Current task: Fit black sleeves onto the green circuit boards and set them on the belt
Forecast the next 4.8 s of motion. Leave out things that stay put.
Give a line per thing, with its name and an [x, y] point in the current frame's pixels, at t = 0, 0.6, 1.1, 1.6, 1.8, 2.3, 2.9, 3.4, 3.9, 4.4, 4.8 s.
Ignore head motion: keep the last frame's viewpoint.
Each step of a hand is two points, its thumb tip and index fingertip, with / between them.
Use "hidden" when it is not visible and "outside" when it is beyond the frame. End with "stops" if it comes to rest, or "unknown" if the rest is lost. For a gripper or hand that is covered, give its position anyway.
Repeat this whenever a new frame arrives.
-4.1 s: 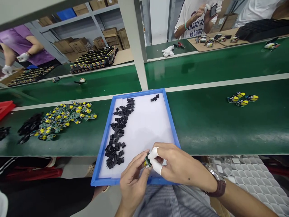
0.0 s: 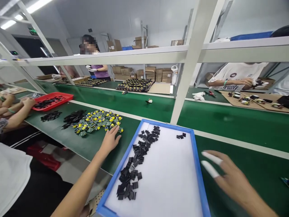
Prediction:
green circuit board with yellow transformer: [120, 130] [124, 160] [146, 180] [148, 184] [151, 187] [156, 190] [165, 198] [167, 203] [169, 209] stops
small black sleeve: hidden hidden [167, 168] [169, 174] [168, 173] [170, 191] [171, 200] [172, 204] [173, 208] [173, 207] [174, 209]
left hand: [123, 133]/[122, 130] [125, 161]/[124, 154] [151, 187]/[147, 171] [155, 195]/[150, 177] [155, 195]/[151, 179] [152, 188]/[156, 180] [170, 213]/[166, 192] outside/[168, 199] outside/[171, 204] outside/[172, 203] outside/[173, 201]
right hand: [210, 166]/[206, 155] [155, 146]/[151, 150] [171, 168]/[165, 165] [190, 177]/[183, 179] [176, 176]/[176, 181] [176, 194]/[170, 189] [177, 205]/[172, 200] [178, 212]/[174, 209] [178, 216]/[176, 216] [180, 215]/[177, 214] [178, 212]/[176, 208]

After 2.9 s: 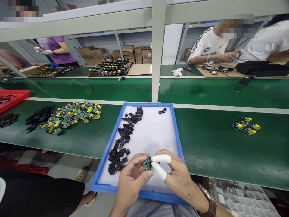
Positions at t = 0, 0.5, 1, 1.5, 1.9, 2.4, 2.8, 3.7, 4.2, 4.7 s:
green circuit board with yellow transformer: [148, 163] [149, 165] [152, 168] [152, 168] [154, 168] [154, 173] [153, 175] [154, 171] stops
small black sleeve: [151, 162] [152, 165] [154, 167] [154, 167] [155, 168] [158, 170] [157, 172] [156, 170] stops
left hand: [151, 172]/[147, 158] [153, 175]/[149, 163] [155, 177]/[152, 165] [155, 176]/[153, 164] [155, 176]/[154, 162] [157, 178]/[157, 164] [158, 177]/[157, 164] [151, 178]/[155, 166] stops
right hand: [156, 164]/[151, 161] [158, 168]/[153, 167] [158, 171]/[155, 172] [160, 170]/[156, 170] [158, 168]/[157, 166] [160, 173]/[160, 167] [160, 176]/[159, 169] [160, 173]/[159, 176] [161, 173]/[162, 178] [160, 171]/[159, 175]

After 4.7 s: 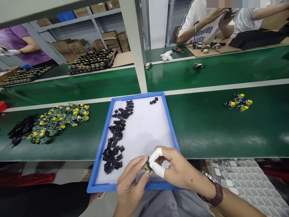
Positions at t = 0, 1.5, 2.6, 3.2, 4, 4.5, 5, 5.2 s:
green circuit board with yellow transformer: [148, 166] [149, 165] [150, 170] [151, 168] [155, 158] [231, 109] hidden hidden
small black sleeve: [149, 164] [150, 163] [151, 168] [152, 164] [154, 155] hidden hidden hidden
left hand: [147, 172]/[148, 160] [149, 171]/[150, 158] [150, 175]/[150, 168] [149, 171]/[152, 162] [154, 165]/[157, 157] unknown
right hand: [153, 166]/[152, 170] [156, 163]/[152, 166] [154, 168]/[152, 173] [154, 174]/[149, 168] [157, 161]/[157, 153] [217, 108]/[226, 104] unknown

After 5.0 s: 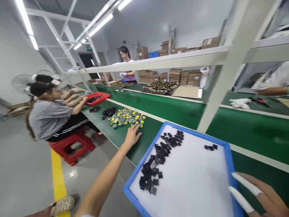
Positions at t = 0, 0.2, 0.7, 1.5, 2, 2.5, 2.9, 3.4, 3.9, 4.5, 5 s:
green circuit board with yellow transformer: hidden hidden [141, 126] [166, 175] [184, 197] [198, 209] [199, 215] outside outside outside outside
small black sleeve: hidden hidden hidden hidden [208, 204] [209, 212] [209, 216] outside outside outside outside
left hand: [137, 132]/[135, 126] [143, 130]/[142, 125] [143, 127]/[142, 124] [169, 181]/[167, 167] [179, 192]/[182, 182] outside/[193, 193] outside/[195, 199] outside/[198, 205] outside/[203, 210] outside/[204, 215] outside/[204, 214]

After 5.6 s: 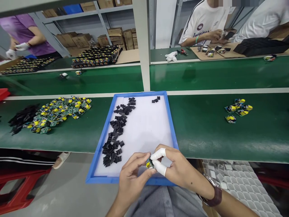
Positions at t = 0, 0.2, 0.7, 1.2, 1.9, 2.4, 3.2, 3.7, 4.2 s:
green circuit board with yellow transformer: [149, 163] [150, 163] [149, 164] [151, 163] [147, 163] [142, 162] [129, 214] [197, 124] [244, 115]
small black sleeve: [151, 162] [151, 161] [151, 164] [153, 161] [153, 159] [149, 158] [153, 171] hidden hidden
left hand: [153, 170]/[151, 156] [153, 170]/[151, 157] [153, 168]/[151, 156] [153, 169]/[152, 156] [148, 166]/[151, 155] [147, 165]/[149, 154] [154, 174]/[153, 164] [141, 160]/[145, 147] [95, 145]/[97, 137]
right hand: [157, 162]/[152, 163] [156, 161]/[152, 163] [160, 164]/[153, 171] [157, 161]/[150, 161] [154, 167]/[148, 159] [151, 167]/[146, 161] unknown

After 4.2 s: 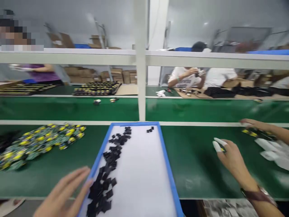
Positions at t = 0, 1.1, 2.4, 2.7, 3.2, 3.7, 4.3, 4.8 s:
green circuit board with yellow transformer: hidden [74, 153] [149, 195] [150, 195] [150, 196] [151, 199] [148, 193] [150, 202]
small black sleeve: hidden [123, 157] [154, 190] [154, 193] [154, 202] [154, 201] [154, 189] [154, 199]
left hand: [87, 185]/[91, 173] [81, 150]/[77, 146] [152, 204]/[149, 184] [151, 203]/[150, 185] [153, 204]/[151, 188] [153, 205]/[150, 190] [149, 202]/[145, 184] [151, 215]/[149, 194]
right hand: [211, 141]/[210, 140] [125, 157]/[127, 159] [158, 194]/[154, 192] [159, 197]/[153, 194] [171, 208]/[160, 211] [160, 202]/[155, 207] [157, 197]/[152, 190] [157, 202]/[155, 207]

